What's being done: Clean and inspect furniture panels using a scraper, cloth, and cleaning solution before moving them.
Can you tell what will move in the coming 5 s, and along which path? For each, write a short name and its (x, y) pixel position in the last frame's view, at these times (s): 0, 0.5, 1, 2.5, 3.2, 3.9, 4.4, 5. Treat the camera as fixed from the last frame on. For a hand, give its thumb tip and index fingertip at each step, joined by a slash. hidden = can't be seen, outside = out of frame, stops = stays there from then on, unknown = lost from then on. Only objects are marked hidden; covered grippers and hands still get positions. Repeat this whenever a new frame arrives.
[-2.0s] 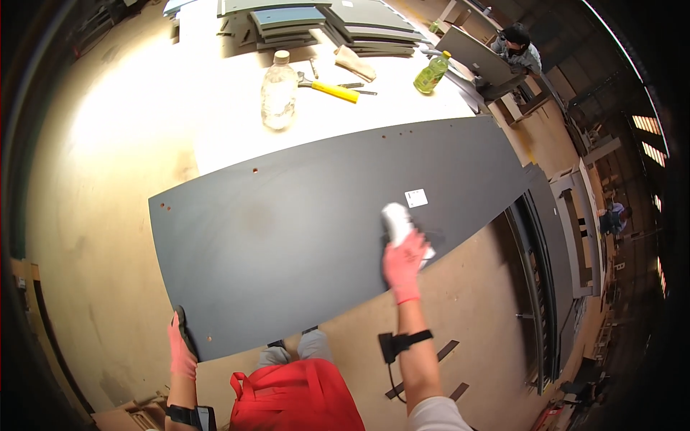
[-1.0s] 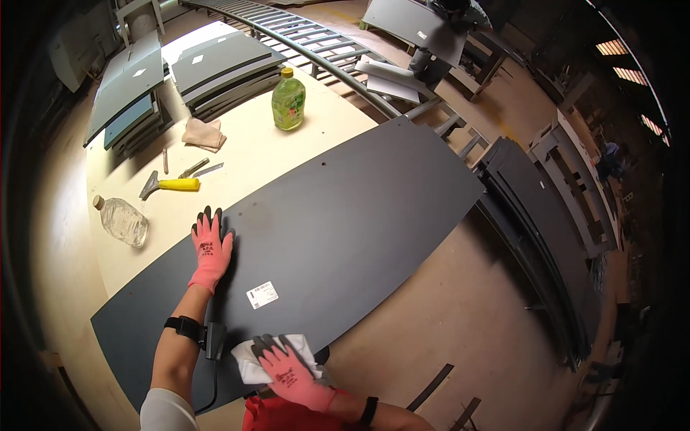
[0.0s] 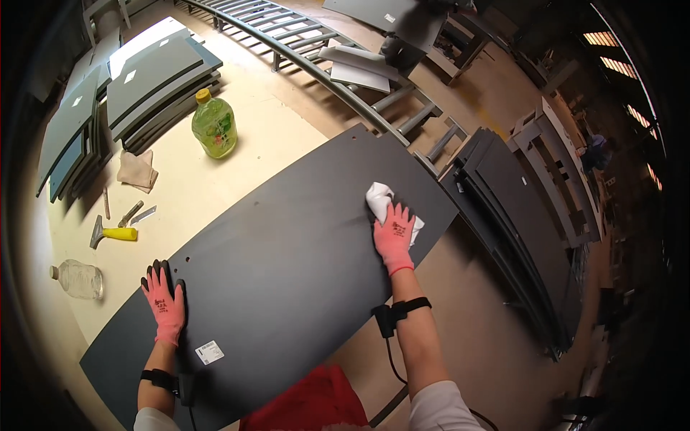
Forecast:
white wiping cloth: (389, 211) (360, 267) (341, 308) (417, 186) (408, 191) (347, 258) (374, 219) (374, 219)
left hand: (177, 288)/(161, 263) (173, 300)/(156, 276) (188, 275)/(168, 253) (143, 80)/(117, 90) (161, 91)/(140, 84) (586, 372)/(601, 315) (563, 218)/(585, 197) (438, 165)/(426, 157)
right hand: (375, 220)/(390, 204) (352, 291)/(359, 268) (330, 353)/(313, 333) (404, 205)/(412, 185) (390, 204)/(399, 188) (339, 281)/(337, 253) (456, 233)/(456, 199) (466, 185)/(464, 170)

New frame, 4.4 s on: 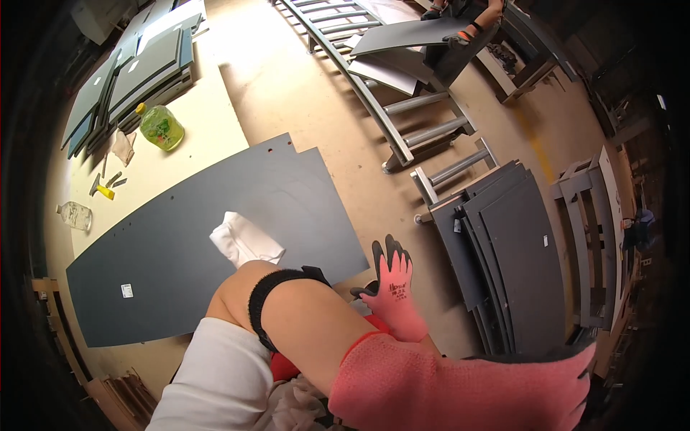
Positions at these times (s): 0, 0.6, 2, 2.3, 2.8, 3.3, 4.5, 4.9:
stack of light grey panels: (388, 70) (388, 70) (388, 70) (388, 70) (381, 67) (379, 70) (383, 72) (383, 36)
left hand: (455, 387)/(523, 383) (371, 204)/(363, 189) (345, 62)/(342, 67) (345, 59)/(341, 65) (350, 53)/(353, 59) (346, 50)/(349, 57) (355, 57)/(353, 62) (351, 17)/(350, 23)
right hand: (362, 294)/(381, 254) (446, 232)/(455, 212) (420, 120)/(422, 129) (415, 107)/(418, 113) (428, 92)/(424, 100) (394, 110)/(395, 116) (420, 98)/(416, 101) (435, 70)/(438, 75)

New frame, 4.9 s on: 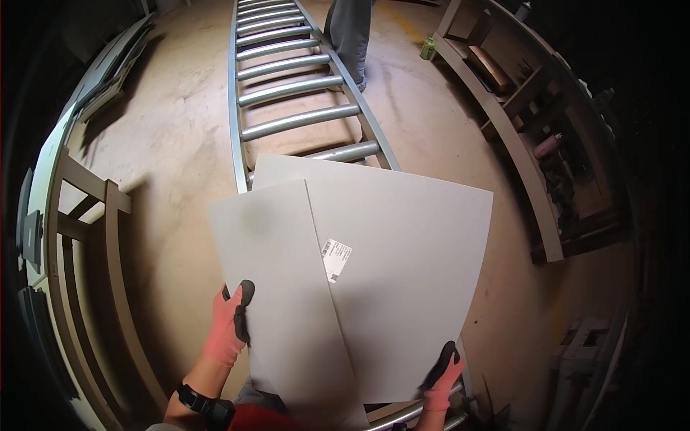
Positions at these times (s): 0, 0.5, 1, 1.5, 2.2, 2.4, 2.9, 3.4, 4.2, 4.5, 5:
stack of light grey panels: (350, 286) (109, 346) (37, 299) (32, 234) (34, 233) (31, 234) (30, 235) (33, 234) hidden hidden (21, 234)
left hand: (245, 281)/(252, 275) (79, 373)/(92, 359) unknown
right hand: (446, 352)/(447, 351) (449, 292)/(443, 283) (136, 217)/(177, 187) (65, 137)/(87, 136) (57, 141)/(71, 156) (49, 143)/(62, 161) (50, 138)/(64, 151) (71, 137)/(94, 131) (85, 129)/(99, 129) (90, 117)/(102, 123) (103, 119)/(117, 119)

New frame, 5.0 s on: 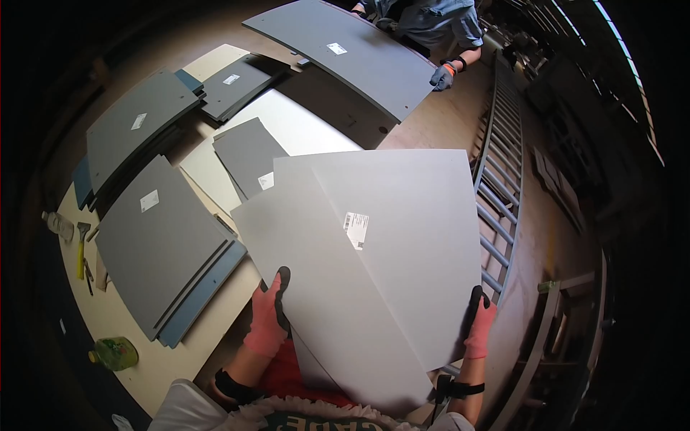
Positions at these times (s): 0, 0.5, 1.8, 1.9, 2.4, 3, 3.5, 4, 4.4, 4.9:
stack of light grey panels: (364, 273) (359, 275) (368, 291) (368, 291) (371, 275) (400, 206) (393, 181) (382, 165) stops
left hand: (282, 275)/(292, 273) (276, 279)/(284, 271) (298, 280)/(300, 279) (298, 280)/(299, 279) (297, 267)/(298, 270) (348, 213)/(348, 220) (355, 193)/(354, 202) (344, 180)/(345, 189) (341, 177)/(343, 185) (335, 174)/(333, 179)
right hand: (478, 297)/(475, 294) (475, 293)/(472, 290) (467, 319)/(458, 325) (467, 318)/(457, 324) (471, 305)/(463, 308) unknown

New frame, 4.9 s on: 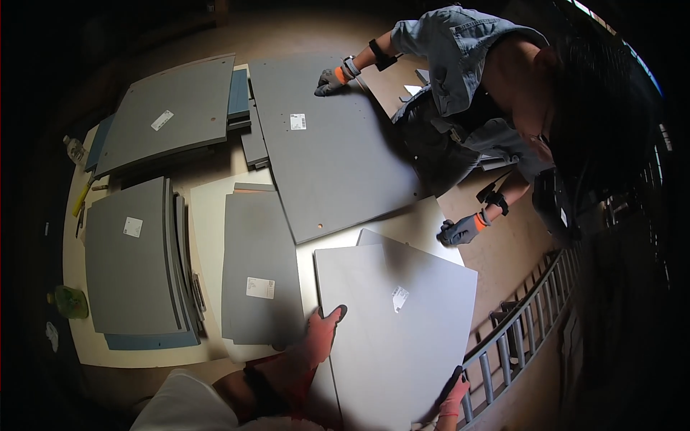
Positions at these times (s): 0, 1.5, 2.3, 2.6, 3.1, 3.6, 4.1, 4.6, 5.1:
stack of light grey panels: (390, 329) (401, 318) (389, 331) (381, 317) (393, 348) (384, 430) outside outside outside
left hand: (339, 311)/(337, 310) (366, 298)/(336, 310) (336, 364)/(308, 364) (313, 341)/(319, 348) (367, 382)/(361, 382) (341, 429)/(337, 416) outside outside outside

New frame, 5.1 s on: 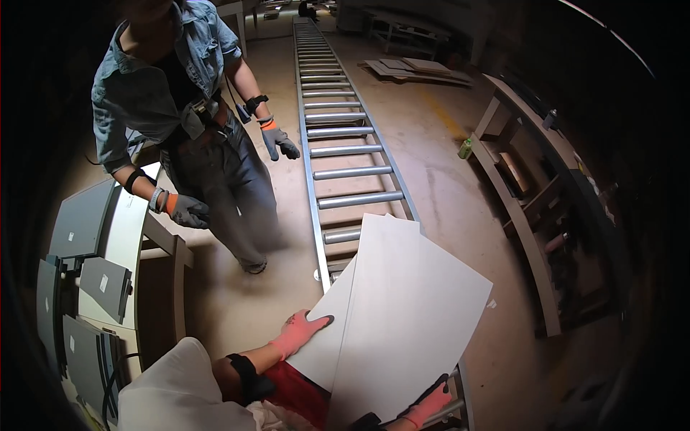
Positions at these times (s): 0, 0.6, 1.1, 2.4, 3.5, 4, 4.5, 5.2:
stack of light grey panels: (394, 315) (137, 262) hidden hidden hidden hidden hidden hidden
left hand: (328, 319)/(315, 319) (260, 297)/(265, 303) (274, 297)/(278, 304) outside unknown
right hand: (445, 378)/(438, 384) (421, 345)/(418, 351) (445, 319)/(455, 321) unknown

